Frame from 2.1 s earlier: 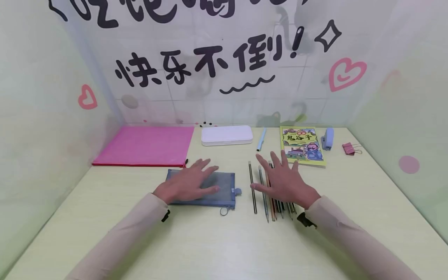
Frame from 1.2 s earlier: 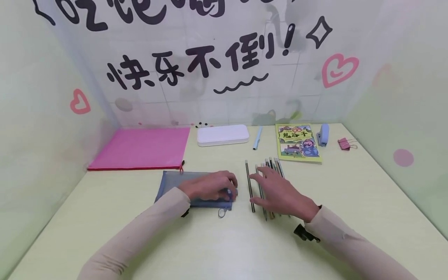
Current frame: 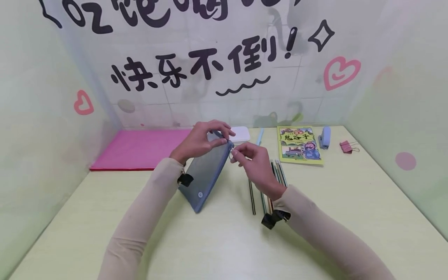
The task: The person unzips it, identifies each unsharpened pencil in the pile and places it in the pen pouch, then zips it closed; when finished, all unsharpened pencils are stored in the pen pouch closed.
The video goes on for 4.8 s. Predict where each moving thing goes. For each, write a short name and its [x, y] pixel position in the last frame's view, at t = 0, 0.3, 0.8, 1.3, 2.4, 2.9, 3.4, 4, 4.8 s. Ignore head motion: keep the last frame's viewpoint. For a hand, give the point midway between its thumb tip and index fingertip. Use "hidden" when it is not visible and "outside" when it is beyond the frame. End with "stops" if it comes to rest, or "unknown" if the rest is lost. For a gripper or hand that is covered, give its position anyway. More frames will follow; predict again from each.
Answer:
blue mesh zip pen pouch: [205, 173] [214, 178] [213, 170] [214, 165] [206, 161] [210, 167] [215, 169] [220, 170] [219, 183]
left hand: [229, 141] [227, 133] [221, 128] [207, 122] [188, 116] [199, 122] [214, 124] [213, 148] [213, 157]
right hand: [233, 152] [231, 139] [230, 141] [229, 151] [240, 184] [224, 175] [223, 159] [234, 158] [234, 173]

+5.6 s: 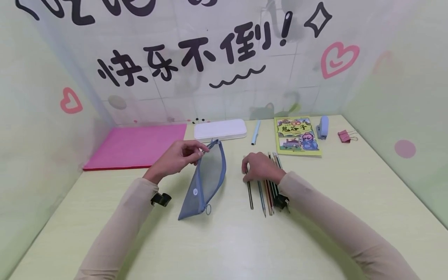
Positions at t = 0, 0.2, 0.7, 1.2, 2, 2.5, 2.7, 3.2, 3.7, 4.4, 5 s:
black striped unsharpened pencil: [249, 186] [248, 185] [244, 176] [234, 162] [220, 161] hidden hidden hidden hidden hidden hidden
gold unsharpened pencil: [268, 194] [268, 194] [268, 194] [268, 194] [268, 194] [268, 194] [268, 194] [268, 194] [268, 194] [266, 192] [251, 175]
left hand: [205, 154] [206, 154] [209, 152] [214, 152] [214, 150] [216, 151] [215, 152] [215, 153] stops
right hand: [246, 179] [246, 180] [241, 170] [233, 154] [217, 166] [219, 166] [232, 162] [258, 166] [261, 178] [262, 180] [248, 167]

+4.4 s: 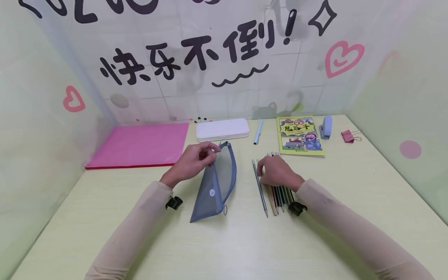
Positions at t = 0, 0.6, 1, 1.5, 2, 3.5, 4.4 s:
gold unsharpened pencil: [270, 192] [254, 175] [238, 165] [229, 164] [225, 166] hidden hidden
dark striped unsharpened pencil: [277, 194] [277, 194] [277, 194] [277, 194] [277, 194] [277, 194] [272, 184]
right hand: [265, 180] [250, 166] [238, 153] [228, 161] [225, 169] [274, 182] [270, 183]

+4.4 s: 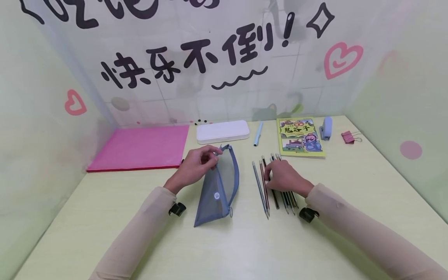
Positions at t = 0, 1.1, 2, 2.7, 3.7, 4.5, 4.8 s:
dark striped unsharpened pencil: [272, 185] [231, 166] hidden hidden hidden hidden hidden
black unsharpened pencil: [285, 196] [285, 196] [285, 196] [285, 196] [277, 180] [273, 172] [259, 166]
right hand: [270, 185] [232, 166] [237, 173] [283, 174] [278, 183] [270, 174] [260, 170]

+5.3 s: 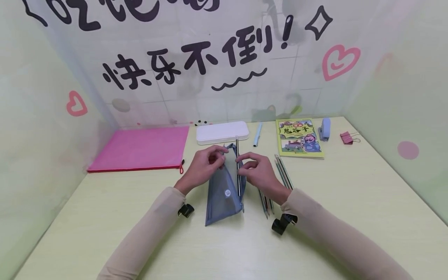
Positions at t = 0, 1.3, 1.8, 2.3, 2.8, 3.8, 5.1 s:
olive gold unsharpened pencil: [284, 174] [284, 174] [284, 174] [284, 174] [288, 183] [292, 182] [235, 166]
right hand: [239, 166] [241, 176] [280, 176] [293, 183] [289, 185] [285, 183] [235, 174]

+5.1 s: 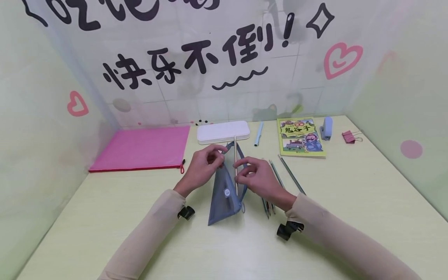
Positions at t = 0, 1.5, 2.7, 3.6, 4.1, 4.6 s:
blue mesh zip pen pouch: [225, 187] [227, 188] [227, 187] [224, 174] [224, 181] [217, 184]
left hand: [226, 154] [223, 156] [224, 157] [227, 210] [214, 213] [194, 211]
right hand: [236, 174] [288, 166] [247, 213] [233, 202] [234, 176] [256, 154]

